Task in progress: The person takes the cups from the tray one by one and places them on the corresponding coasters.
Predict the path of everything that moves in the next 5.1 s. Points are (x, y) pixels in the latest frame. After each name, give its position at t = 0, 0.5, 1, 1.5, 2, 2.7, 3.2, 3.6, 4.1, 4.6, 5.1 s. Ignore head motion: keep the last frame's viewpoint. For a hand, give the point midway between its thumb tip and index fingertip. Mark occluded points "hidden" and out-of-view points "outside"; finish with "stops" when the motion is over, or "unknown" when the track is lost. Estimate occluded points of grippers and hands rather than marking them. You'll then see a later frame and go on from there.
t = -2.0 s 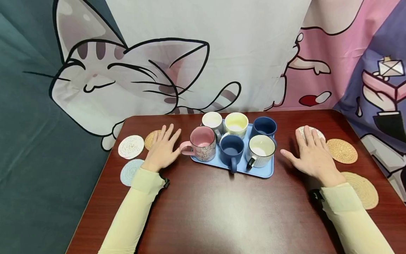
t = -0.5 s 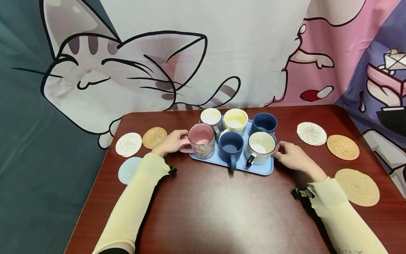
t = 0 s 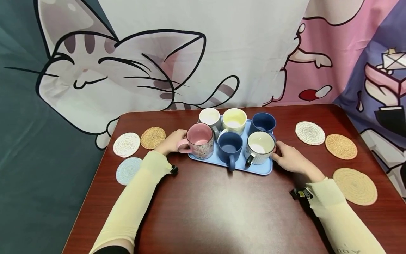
light blue tray with six mugs: (231, 145) (232, 147) (228, 151) (224, 155) (224, 159) stops
white speckled woven coaster: (310, 133) (310, 133) (310, 133) (310, 133) (310, 133) (310, 133) (310, 133) (309, 131) (303, 129) (284, 122) (262, 117)
left hand: (192, 144) (190, 153) (183, 161) (176, 167) (177, 171) (178, 161) stops
right hand: (273, 154) (272, 153) (269, 155) (265, 159) (264, 165) (267, 165) (286, 144) (298, 137) (295, 135) (276, 130) (257, 128)

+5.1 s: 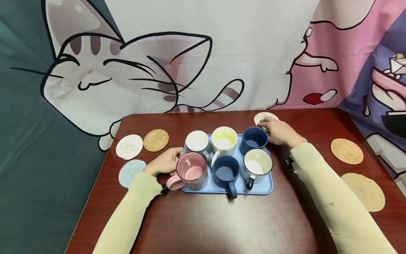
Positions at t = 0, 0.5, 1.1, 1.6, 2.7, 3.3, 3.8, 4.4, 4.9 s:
white speckled woven coaster: (266, 121) (258, 119) (255, 121) stops
orange woven coaster: (347, 151) (347, 151) (347, 151) (347, 151) (343, 149) (345, 149) (338, 147) (317, 137) (299, 130)
right hand: (261, 131) (252, 131) (250, 133) (263, 129) (334, 148) (342, 152) (334, 150) (312, 140) (296, 134)

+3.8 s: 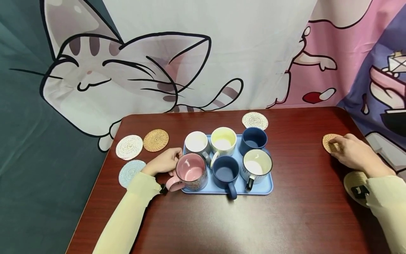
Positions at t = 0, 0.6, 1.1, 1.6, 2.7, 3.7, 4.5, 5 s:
orange woven coaster: (338, 145) (316, 136) (298, 129) (288, 124) (281, 123) stops
right hand: (333, 149) (312, 139) (295, 132) (284, 128) (278, 126) (277, 126) (304, 141) (332, 165)

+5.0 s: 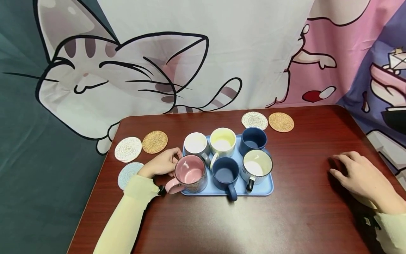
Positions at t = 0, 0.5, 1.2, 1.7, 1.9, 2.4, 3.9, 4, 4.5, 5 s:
large tan round coaster: (369, 188) (364, 188) (365, 189) (365, 190) (365, 190) (366, 189) (304, 156) (302, 155) (293, 150) (290, 147)
right hand: (333, 164) (348, 176) (354, 180) (353, 182) (353, 181) (360, 182) (298, 159) (295, 158) (287, 154) (284, 150)

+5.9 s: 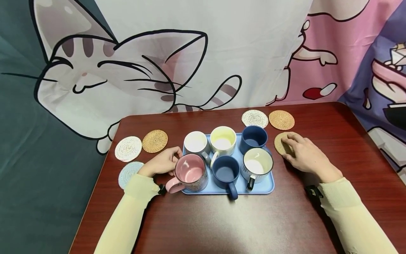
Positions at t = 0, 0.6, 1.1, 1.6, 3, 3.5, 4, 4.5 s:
left hand: (180, 163) (179, 163) (179, 163) (179, 163) (179, 163) (179, 161) (174, 148) (163, 144)
right hand: (284, 148) (284, 147) (285, 147) (284, 146) (270, 166) stops

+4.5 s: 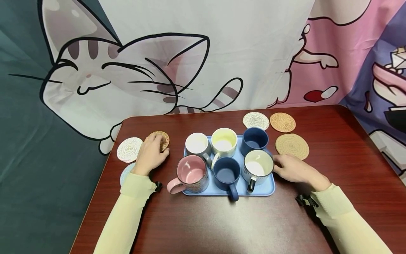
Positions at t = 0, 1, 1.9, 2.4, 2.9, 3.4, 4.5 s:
orange woven coaster: (157, 142) (162, 138) (179, 129) (188, 126) stops
left hand: (164, 145) (165, 144) (182, 135) (193, 132) (195, 132) (195, 132) (158, 141)

